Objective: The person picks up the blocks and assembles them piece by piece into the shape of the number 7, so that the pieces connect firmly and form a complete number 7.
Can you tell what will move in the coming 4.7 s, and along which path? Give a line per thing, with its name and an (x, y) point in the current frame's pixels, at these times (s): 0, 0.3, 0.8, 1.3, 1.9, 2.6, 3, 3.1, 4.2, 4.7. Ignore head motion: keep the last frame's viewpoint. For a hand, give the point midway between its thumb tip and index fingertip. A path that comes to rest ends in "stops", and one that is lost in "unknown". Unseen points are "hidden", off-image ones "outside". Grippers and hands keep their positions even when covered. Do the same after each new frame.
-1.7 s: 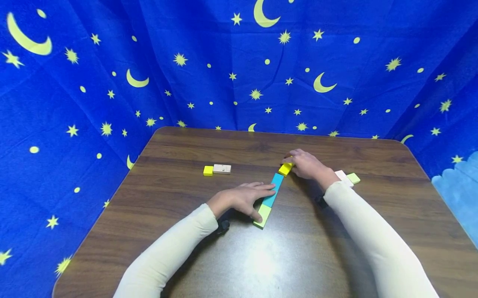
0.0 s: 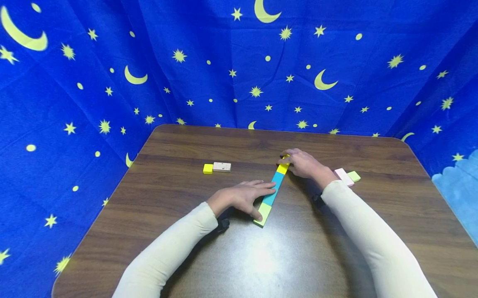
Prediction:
small light green block: (354, 176) (354, 176) (354, 176) (354, 176) (354, 176) (356, 175) (358, 176) (359, 175) (349, 157) (325, 150)
right hand: (281, 166) (282, 165) (307, 162) (351, 160) (353, 171) (351, 173) (354, 175) (354, 176) (345, 154) (322, 148)

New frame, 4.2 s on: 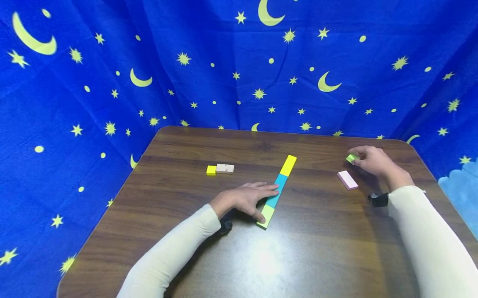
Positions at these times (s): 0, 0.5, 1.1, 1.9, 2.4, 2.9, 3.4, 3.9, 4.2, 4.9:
small light green block: (353, 159) (328, 152) (305, 153) (295, 152) stops
right hand: (349, 156) (326, 150) (303, 151) (296, 151) (295, 151) (293, 151) (293, 152) (293, 152) (293, 152) (306, 149)

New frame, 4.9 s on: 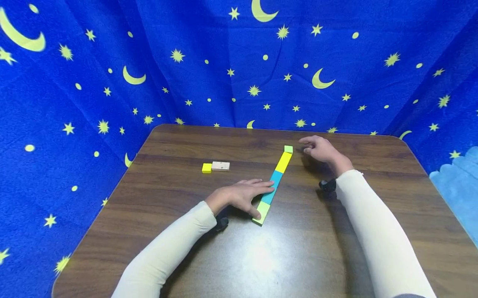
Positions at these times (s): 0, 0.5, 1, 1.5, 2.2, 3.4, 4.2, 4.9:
pink block: hidden (341, 176) (340, 175) (339, 174) (338, 170) (291, 142) (271, 146) (272, 147)
right hand: (301, 146) (330, 160) (336, 173) (335, 173) (333, 168) (288, 141) (267, 144) (268, 146)

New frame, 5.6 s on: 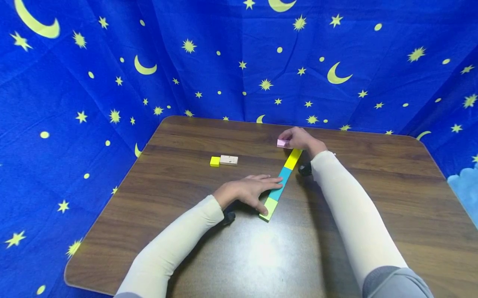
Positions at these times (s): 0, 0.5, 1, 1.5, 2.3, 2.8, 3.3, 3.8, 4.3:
right hand: (281, 142) (282, 142) (294, 138) (294, 141) (290, 143) (289, 144) (293, 140) (292, 145) (292, 149)

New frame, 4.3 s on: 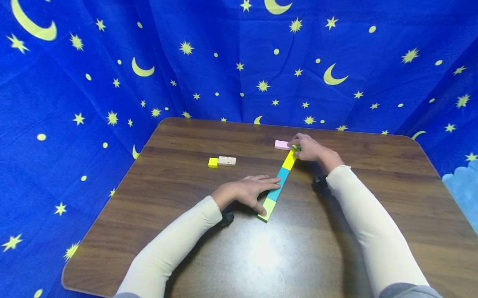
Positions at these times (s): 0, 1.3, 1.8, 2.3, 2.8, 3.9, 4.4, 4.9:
beige wooden block: (227, 161) (227, 161) (228, 162) (237, 157) (250, 151) (262, 146) (265, 145) (267, 145)

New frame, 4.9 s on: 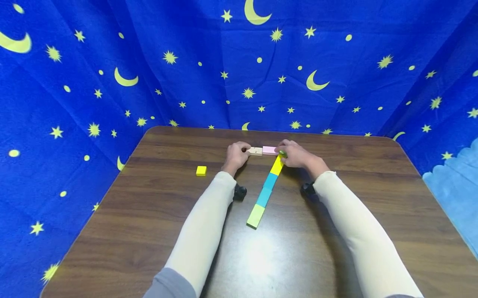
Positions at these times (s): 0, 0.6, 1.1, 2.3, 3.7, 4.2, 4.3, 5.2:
small yellow block: (201, 171) (201, 171) (201, 171) (202, 170) (202, 170) (210, 168) (212, 166) (225, 154)
left hand: (248, 150) (249, 149) (249, 150) (200, 167) (200, 170) (209, 167) (211, 166) (223, 154)

